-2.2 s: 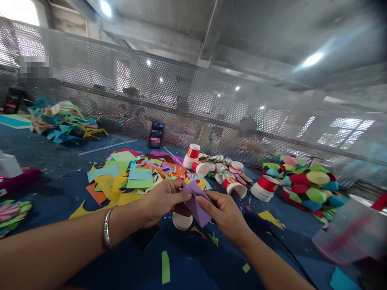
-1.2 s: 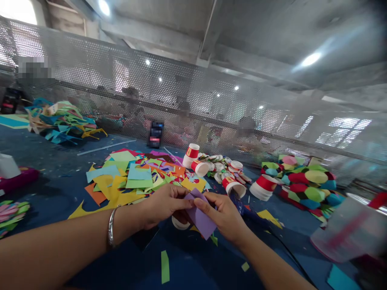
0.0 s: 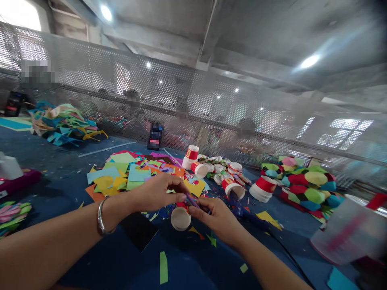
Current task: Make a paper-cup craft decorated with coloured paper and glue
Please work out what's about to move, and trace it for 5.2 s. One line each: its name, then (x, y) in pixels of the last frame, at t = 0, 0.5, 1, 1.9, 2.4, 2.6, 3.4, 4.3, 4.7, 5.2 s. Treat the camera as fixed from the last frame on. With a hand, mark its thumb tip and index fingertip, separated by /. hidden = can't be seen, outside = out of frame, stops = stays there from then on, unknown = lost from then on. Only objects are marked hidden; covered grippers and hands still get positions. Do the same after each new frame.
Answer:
narrow purple paper strip: (190, 200) (181, 186) (190, 191) (195, 215) (197, 218) (197, 217) (184, 216) (183, 199) (182, 197) (183, 195)
wide purple paper piece: (162, 187) (150, 185) stops
small dark scissors: hidden (195, 190) (200, 192) hidden hidden hidden hidden (193, 203) stops
left hand: (188, 194)/(190, 193) (179, 173)/(173, 174) (192, 185)/(188, 187) (200, 206)/(192, 205) (203, 208)/(191, 207) (203, 208)/(189, 207) (196, 213)/(185, 207) (185, 203)/(178, 200) (183, 199)/(178, 197) (184, 196)/(179, 193)
right hand: (188, 207)/(199, 220) (196, 195)/(199, 207) (193, 199)/(198, 205) (198, 193)/(206, 210) (196, 195)/(202, 212) (197, 194)/(202, 211) (195, 196)/(201, 217) stops

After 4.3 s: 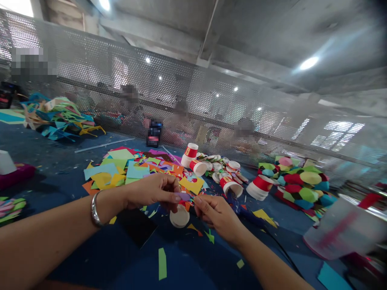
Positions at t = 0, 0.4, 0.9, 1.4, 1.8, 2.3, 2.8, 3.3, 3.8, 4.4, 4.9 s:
narrow purple paper strip: (183, 197) (182, 194) (183, 192) (179, 180) (175, 168) (182, 183) (184, 187) (184, 187) (183, 183) (190, 196) (196, 205)
small dark scissors: (193, 201) (193, 200) (191, 200) (193, 195) (196, 192) (198, 188) (198, 192) (198, 194) (209, 185) hidden hidden
left hand: (185, 200)/(178, 197) (183, 197)/(177, 194) (184, 193)/(179, 191) (181, 181)/(176, 180) (181, 170)/(176, 172) (187, 181)/(184, 183) (190, 186)/(185, 188) (190, 184)/(184, 185) (185, 181)/(181, 183) (195, 193)/(190, 199) (201, 201)/(193, 207)
right hand: (195, 196)/(200, 216) (196, 195)/(201, 216) (195, 194)/(201, 214) (197, 193)/(202, 213) (198, 190)/(202, 209) (199, 191)/(198, 202) (191, 198)/(193, 203) (191, 199)/(196, 208) (203, 185)/(206, 193) (197, 192)/(193, 193) (194, 197)/(192, 197)

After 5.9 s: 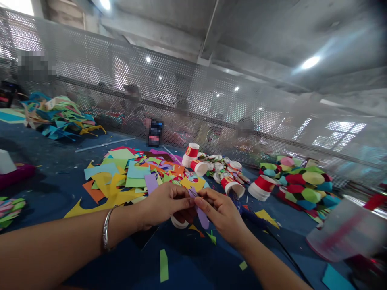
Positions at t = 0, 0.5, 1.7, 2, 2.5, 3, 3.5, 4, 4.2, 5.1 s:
narrow purple paper strip: (200, 209) (201, 211) (195, 207) (198, 211) (199, 211) (192, 196) (185, 191) (186, 205) (184, 210) (180, 187)
left hand: (203, 203)/(195, 212) (202, 203)/(195, 213) (196, 205)/(195, 207) (199, 208)/(197, 210) (200, 211)/(198, 212) (194, 197)/(189, 180) (191, 194)/(183, 187) (195, 200)/(190, 201) (194, 208)/(187, 196) (186, 190)/(183, 187)
right hand: (196, 198)/(195, 203) (197, 197)/(197, 207) (198, 195)/(200, 205) (197, 194)/(201, 208) (198, 194)/(201, 210) (200, 189)/(204, 202) (195, 196)/(197, 201) (195, 201)/(197, 202) (195, 200)/(195, 198) (196, 198)/(196, 200)

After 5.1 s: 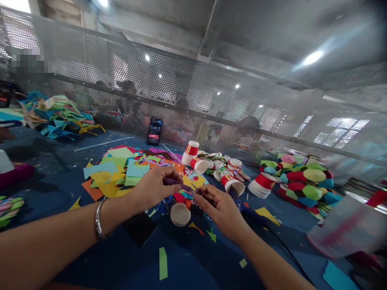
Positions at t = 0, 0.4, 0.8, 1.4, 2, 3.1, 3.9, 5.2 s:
narrow purple paper strip: (179, 185) (179, 188) (179, 188) (179, 187) (182, 188) (183, 194) (185, 191) (182, 184)
small dark scissors: (193, 193) (199, 199) (191, 198) (190, 198) (192, 195) (192, 199) (199, 187) (194, 194)
left hand: (185, 189)/(182, 185) (184, 192)/(186, 190) (180, 192)/(183, 189) (183, 192)/(181, 186) (185, 191)/(182, 186) (188, 194)/(185, 191) (184, 191)/(188, 193) (184, 185)/(183, 185)
right hand: (195, 196)/(195, 198) (191, 201)/(197, 210) (190, 203)/(199, 215) (192, 201)/(201, 215) (195, 200)/(202, 213) (196, 197)/(200, 212) (199, 188)/(203, 202) (194, 196)/(198, 209)

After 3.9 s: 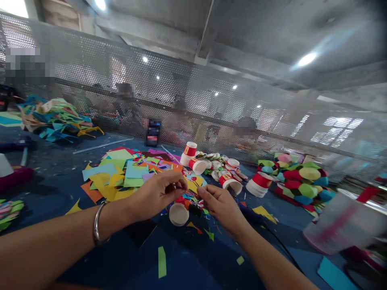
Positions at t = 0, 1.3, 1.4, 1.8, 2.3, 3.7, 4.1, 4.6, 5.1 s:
small dark scissors: (197, 186) (191, 193) (192, 193) (192, 193) (192, 194) hidden hidden hidden (200, 189)
left hand: (183, 191)/(186, 192) (182, 185)/(181, 185) (183, 187)/(182, 186) (184, 187)/(182, 186) (184, 187)/(182, 184) (188, 190)/(184, 188) (186, 189)/(184, 188) (191, 197)/(188, 193) (193, 201)/(188, 191)
right hand: (197, 187)/(201, 201) (191, 195)/(196, 208) (191, 196)/(197, 209) (190, 198)/(197, 212) (192, 198)/(196, 211) (198, 189)/(201, 204) (195, 192)/(200, 203) (191, 199)/(194, 204) (194, 195)/(197, 202)

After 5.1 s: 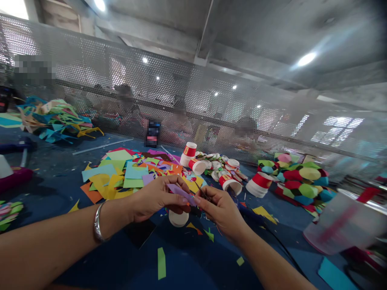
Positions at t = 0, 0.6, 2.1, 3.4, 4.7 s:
narrow purple paper strip: (183, 194) (184, 215) (190, 217) (198, 218) (181, 193)
small dark scissors: (200, 189) (201, 188) (200, 191) hidden (191, 193)
left hand: (193, 202)/(188, 191) (191, 217)/(186, 209) (196, 205)/(188, 203) (198, 202)/(192, 204) (184, 190)/(181, 178)
right hand: (194, 196)/(197, 202) (194, 193)/(197, 200) (192, 196)/(194, 202) (193, 199)/(195, 210) (192, 194)/(197, 213)

